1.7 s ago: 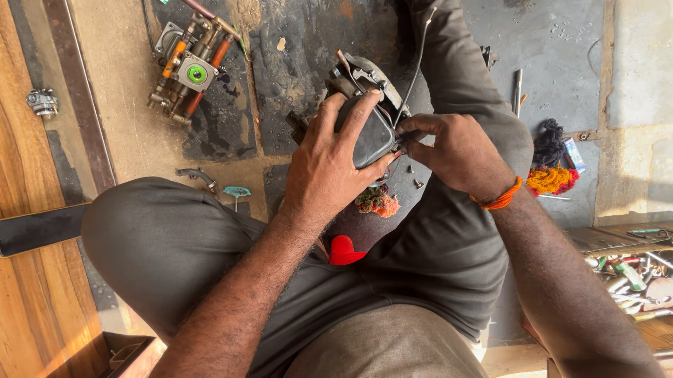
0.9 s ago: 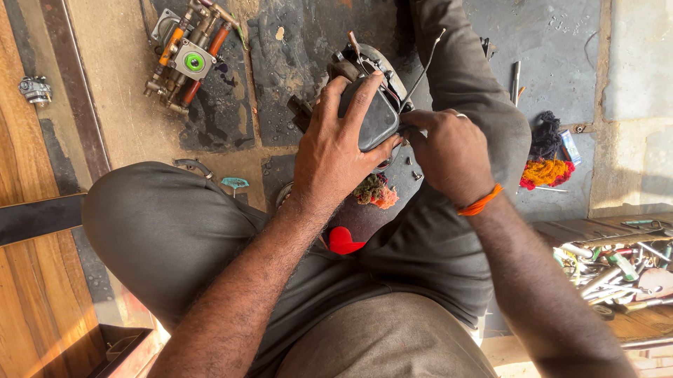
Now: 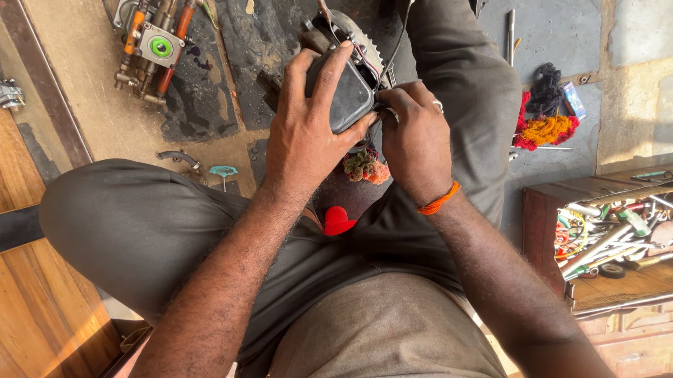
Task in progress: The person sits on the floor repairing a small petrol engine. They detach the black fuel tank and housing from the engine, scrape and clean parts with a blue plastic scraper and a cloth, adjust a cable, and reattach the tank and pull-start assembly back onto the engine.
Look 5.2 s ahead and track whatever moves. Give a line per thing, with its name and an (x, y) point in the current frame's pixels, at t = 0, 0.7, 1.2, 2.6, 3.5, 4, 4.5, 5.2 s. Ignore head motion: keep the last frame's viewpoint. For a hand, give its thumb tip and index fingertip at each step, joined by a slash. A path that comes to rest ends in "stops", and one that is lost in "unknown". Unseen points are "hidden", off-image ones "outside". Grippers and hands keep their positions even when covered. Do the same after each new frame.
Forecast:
small petrol engine with red and black housing and attached cable: (339, 88) (341, 89) (343, 93) (342, 93) (343, 92) (334, 89) (294, 59) (294, 57)
left hand: (375, 123)/(347, 49) (374, 126)/(348, 51) (374, 127)/(348, 52) (378, 120)/(338, 46) (372, 128)/(316, 46) (350, 112)/(301, 38) (290, 45)/outside (297, 38)/outside
right hand: (386, 115)/(382, 97) (391, 123)/(390, 98) (396, 126)/(394, 95) (326, 153)/(391, 88) (330, 159)/(395, 86) (315, 153)/(386, 80) (332, 118)/(349, 50) (354, 57)/(340, 32)

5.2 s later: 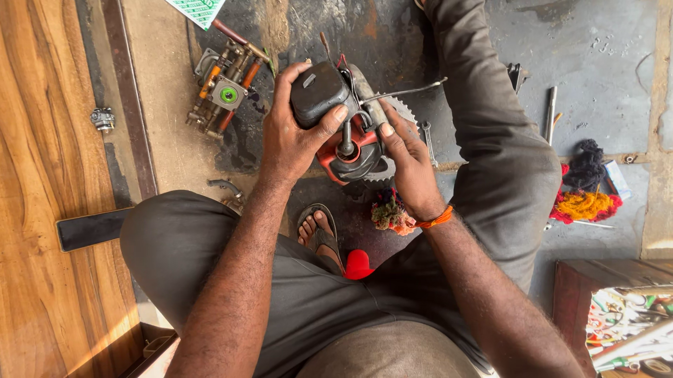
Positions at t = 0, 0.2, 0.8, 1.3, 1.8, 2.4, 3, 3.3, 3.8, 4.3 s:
small petrol engine with red and black housing and attached cable: (336, 122) (337, 122) (342, 127) (345, 128) (347, 134) (350, 123) (345, 129) (367, 137) (362, 136) (355, 127)
left hand: (341, 110)/(308, 65) (343, 111)/(308, 66) (361, 117)/(316, 68) (368, 123)/(321, 74) (370, 135)/(324, 82) (326, 105)/(302, 78) (291, 103)/(311, 99) (321, 102)/(342, 113) (370, 145)/(321, 142) (406, 134)/(321, 107)
right hand: (389, 127)/(380, 103) (388, 127)/(379, 104) (382, 137)/(390, 110) (327, 179)/(406, 124) (331, 184)/(406, 130) (335, 169)/(395, 112) (338, 178)/(379, 86) (358, 180)/(402, 95) (360, 160)/(415, 106) (396, 185)/(407, 135)

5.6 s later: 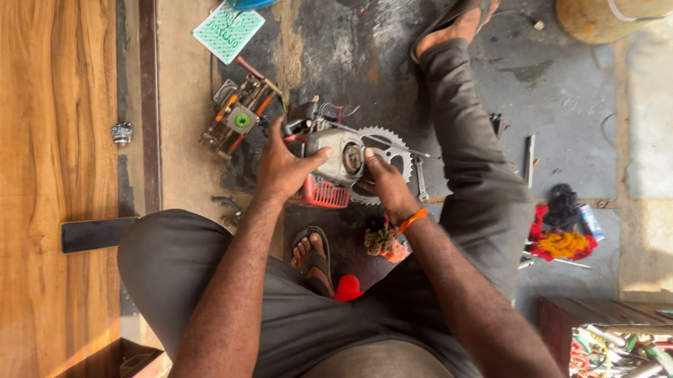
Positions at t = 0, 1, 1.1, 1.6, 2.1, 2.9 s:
small petrol engine with red and black housing and attached cable: (326, 158) (385, 174) (384, 171) (366, 165) (359, 160) (355, 158)
left hand: (332, 154)/(280, 115) (369, 208)/(325, 129) (367, 204)/(329, 128) (341, 161)/(325, 131) (334, 157)/(319, 137) (334, 156)/(316, 135)
right hand: (373, 151)/(361, 155) (448, 188)/(411, 164) (445, 184)/(413, 164) (411, 161)/(391, 159) (393, 151)/(392, 143) (389, 189)/(385, 121)

